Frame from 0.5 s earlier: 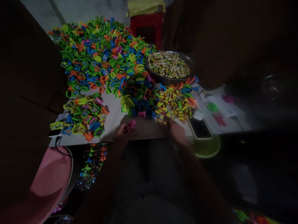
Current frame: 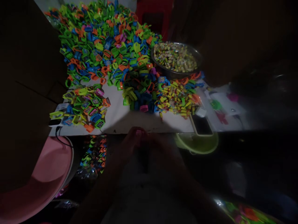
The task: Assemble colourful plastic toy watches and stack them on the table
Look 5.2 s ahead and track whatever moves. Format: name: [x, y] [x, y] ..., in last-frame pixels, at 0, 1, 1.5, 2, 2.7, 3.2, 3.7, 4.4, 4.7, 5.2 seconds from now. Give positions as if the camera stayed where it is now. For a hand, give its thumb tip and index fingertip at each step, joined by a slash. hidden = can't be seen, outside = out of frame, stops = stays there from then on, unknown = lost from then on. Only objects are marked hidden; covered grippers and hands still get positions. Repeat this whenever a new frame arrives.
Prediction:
pink plastic toy watch case: [141, 134] [145, 136] [143, 135] [141, 138] [137, 143] [135, 148] [140, 147] [135, 151] [87, 115] [85, 118]
small yellow insert: [163, 121] [153, 135] [150, 136] [147, 139] [144, 142] hidden hidden hidden hidden hidden
left hand: [140, 132]/[143, 131] [144, 133]/[143, 134] [140, 137]/[141, 141] [140, 140]/[143, 139] [137, 143]/[142, 145] [141, 147]/[137, 145] [145, 154]/[141, 133] [143, 154]/[139, 137] [97, 111]/[88, 103] [147, 108]/[147, 107]

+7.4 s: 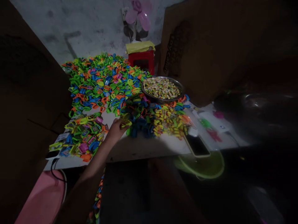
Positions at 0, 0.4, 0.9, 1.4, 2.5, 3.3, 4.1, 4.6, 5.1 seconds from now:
yellow plastic toy watch case: [125, 124] [141, 168] [137, 180] [140, 185] [136, 186] [127, 171] hidden hidden hidden
blue plastic toy watch case: hidden hidden hidden hidden hidden hidden [133, 136] [136, 163] [137, 172]
left hand: [128, 126]/[127, 125] [141, 172]/[137, 166] [139, 180]/[135, 179] [137, 181]/[143, 180] [145, 189]/[143, 180] [129, 171]/[127, 165] [137, 137]/[135, 136] [141, 171]/[136, 159] [145, 176]/[142, 165]
right hand: [148, 166]/[148, 157] [150, 174]/[146, 165] [143, 184]/[137, 181] [146, 187]/[144, 185] [147, 184]/[143, 181] [145, 172]/[146, 167] [156, 156]/[154, 153] [150, 166]/[145, 165] [151, 172]/[149, 171]

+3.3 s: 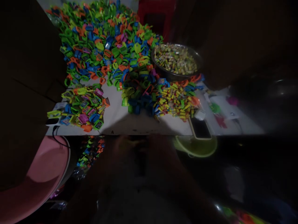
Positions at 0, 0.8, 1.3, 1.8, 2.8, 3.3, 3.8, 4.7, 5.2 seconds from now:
blue plastic toy watch case: hidden [136, 112] [139, 137] [139, 145] [137, 149] [132, 146] [96, 112] hidden hidden
yellow plastic toy watch case: hidden hidden hidden hidden hidden hidden hidden [126, 100] [129, 115]
left hand: [131, 143]/[129, 138] [140, 112]/[138, 112] [144, 145]/[139, 133] [148, 150]/[145, 140] [146, 153]/[143, 142] [141, 147]/[140, 144] [101, 122]/[83, 110] [127, 103]/[124, 97] [129, 118]/[129, 117]
right hand: [145, 145]/[147, 141] [158, 132]/[156, 130] [154, 141]/[148, 139] [154, 146]/[151, 146] [151, 151]/[147, 150] [144, 151]/[143, 152] [157, 122]/[157, 120] [162, 121]/[160, 118] [155, 126]/[153, 122]

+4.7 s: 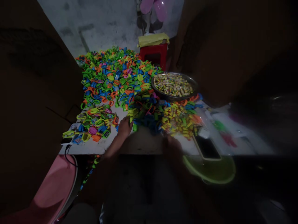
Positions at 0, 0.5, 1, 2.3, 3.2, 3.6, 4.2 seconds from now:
yellow plastic toy watch case: [131, 119] [134, 134] [143, 157] [137, 162] hidden hidden hidden
green plastic toy watch case: hidden hidden [130, 132] [130, 132] [135, 137] [140, 154] [142, 158]
left hand: [132, 122]/[130, 117] [134, 137]/[134, 136] [146, 163]/[142, 149] [139, 157]/[138, 155] [134, 137]/[132, 136] [145, 159]/[140, 147] [148, 164]/[139, 154]
right hand: [165, 139]/[164, 136] [159, 145]/[156, 140] [155, 157]/[152, 155] [149, 164]/[150, 160] [155, 153]/[153, 153] [153, 160]/[152, 159] [158, 163]/[155, 163]

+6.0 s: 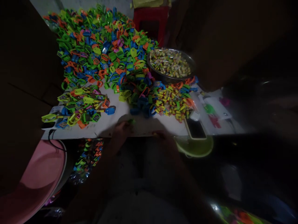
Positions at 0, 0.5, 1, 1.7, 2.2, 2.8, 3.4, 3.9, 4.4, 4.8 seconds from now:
green plastic toy watch case: [131, 123] [136, 135] [137, 138] [131, 139] hidden hidden hidden hidden hidden hidden
blue plastic toy watch case: hidden hidden hidden hidden hidden [130, 120] [135, 137] [137, 143] [133, 146] [135, 146]
left hand: [133, 125]/[130, 127] [140, 137]/[134, 128] [142, 144]/[129, 136] [134, 137]/[126, 134] [106, 101]/[99, 92] [130, 120]/[128, 122] [138, 140]/[134, 135] [143, 148]/[140, 135] [140, 150]/[138, 143] [141, 152]/[138, 140]
right hand: [156, 135]/[156, 133] [150, 141]/[148, 139] [151, 143]/[151, 140] [141, 145]/[143, 141] [158, 113]/[155, 108] [159, 126]/[158, 123] [148, 142]/[143, 136] [149, 142]/[148, 140] [143, 155]/[144, 156] [151, 148]/[149, 147]

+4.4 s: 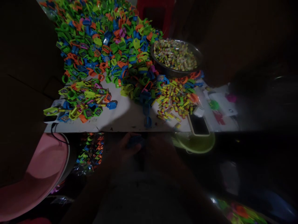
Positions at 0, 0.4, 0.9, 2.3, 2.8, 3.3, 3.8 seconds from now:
blue plastic toy watch case: [148, 122] [148, 122] [148, 122] [149, 123] [139, 138] [138, 141] [136, 142]
left hand: [142, 145]/[140, 137] [142, 147]/[140, 135] [145, 150]/[141, 138] [153, 128]/[151, 120] [142, 142]/[143, 131] [144, 147]/[143, 135] [144, 147]/[142, 135]
right hand: [144, 150]/[145, 151] [153, 143]/[151, 142] [149, 147]/[146, 146] [165, 131]/[162, 126] [151, 138]/[149, 135] [150, 141]/[149, 141] [150, 144]/[145, 144]

